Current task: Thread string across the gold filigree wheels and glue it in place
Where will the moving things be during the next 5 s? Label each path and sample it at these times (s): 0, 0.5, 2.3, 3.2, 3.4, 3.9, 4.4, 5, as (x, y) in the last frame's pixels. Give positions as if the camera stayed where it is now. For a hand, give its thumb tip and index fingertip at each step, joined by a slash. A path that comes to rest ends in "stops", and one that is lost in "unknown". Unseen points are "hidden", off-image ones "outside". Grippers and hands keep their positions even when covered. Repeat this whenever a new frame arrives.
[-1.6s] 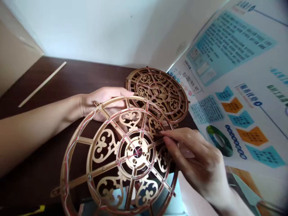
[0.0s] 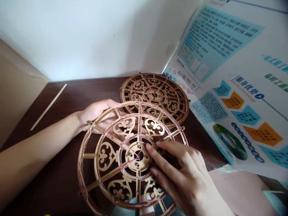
gold filigree wheel: (138, 156) (138, 157) (139, 162) (140, 173) (144, 172) (145, 153) (144, 156) (144, 173)
left hand: (122, 106)/(140, 122) (125, 109)/(139, 120) (129, 108)/(132, 123) (134, 112)/(132, 125) (133, 111)/(128, 118) (122, 85)/(113, 97) (128, 81)/(113, 103) (147, 127)/(141, 118)
right hand: (158, 166)/(148, 146) (154, 150)/(149, 134) (198, 136)/(183, 145) (157, 120)/(156, 123) (159, 121)/(157, 122) (176, 113)/(173, 114) (173, 114)/(170, 115) (165, 122)/(161, 121)

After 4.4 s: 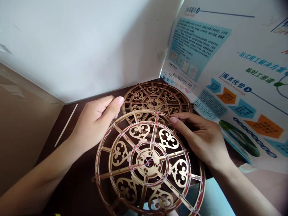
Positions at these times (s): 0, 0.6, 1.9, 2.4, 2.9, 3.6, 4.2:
gold filigree wheel: (149, 162) (148, 178) (150, 185) stops
left hand: (121, 98)/(112, 117) (144, 134)/(140, 125) (140, 143)/(138, 144) (124, 143)/(131, 152) (135, 140)/(132, 147) (125, 142)/(129, 153) (134, 134)/(129, 143)
right hand: (169, 118)/(169, 119) (162, 126)/(160, 126) (157, 132)/(154, 131) stops

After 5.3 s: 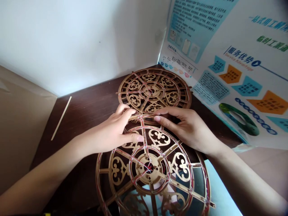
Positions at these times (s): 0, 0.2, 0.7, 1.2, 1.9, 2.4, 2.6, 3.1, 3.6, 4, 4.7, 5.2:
left hand: (143, 135)/(138, 117) (130, 144)/(139, 115) (140, 140)/(139, 114) (118, 112)/(115, 112) (129, 150)/(125, 123) (138, 150)/(133, 114) (131, 144)/(130, 114) (135, 145)/(129, 117) (127, 103)/(119, 110) (140, 158)/(132, 141) (141, 143)/(139, 119) (138, 147)/(140, 120)

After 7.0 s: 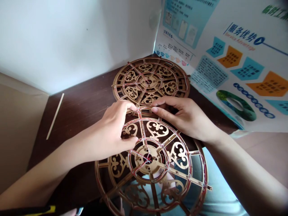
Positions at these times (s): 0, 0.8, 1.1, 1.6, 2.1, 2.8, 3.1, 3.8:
left hand: (135, 136)/(136, 113) (132, 120)/(134, 111) (145, 128)/(141, 134) (164, 194)/(165, 162) (170, 190)/(165, 163) (169, 182)/(167, 161) (169, 184)/(165, 159) (159, 157)/(163, 140)
right hand: (150, 112)/(151, 111) (151, 110)/(151, 111) (151, 111)/(151, 112) (152, 110)/(151, 111) (152, 110)/(150, 110) (151, 110)/(151, 111) (152, 110)/(151, 111) (161, 103)/(159, 104)

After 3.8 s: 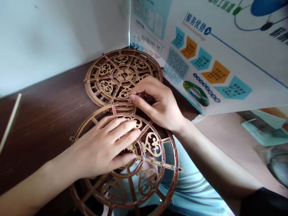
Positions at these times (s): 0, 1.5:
right hand: (131, 96)/(130, 97) (204, 156)/(214, 176)

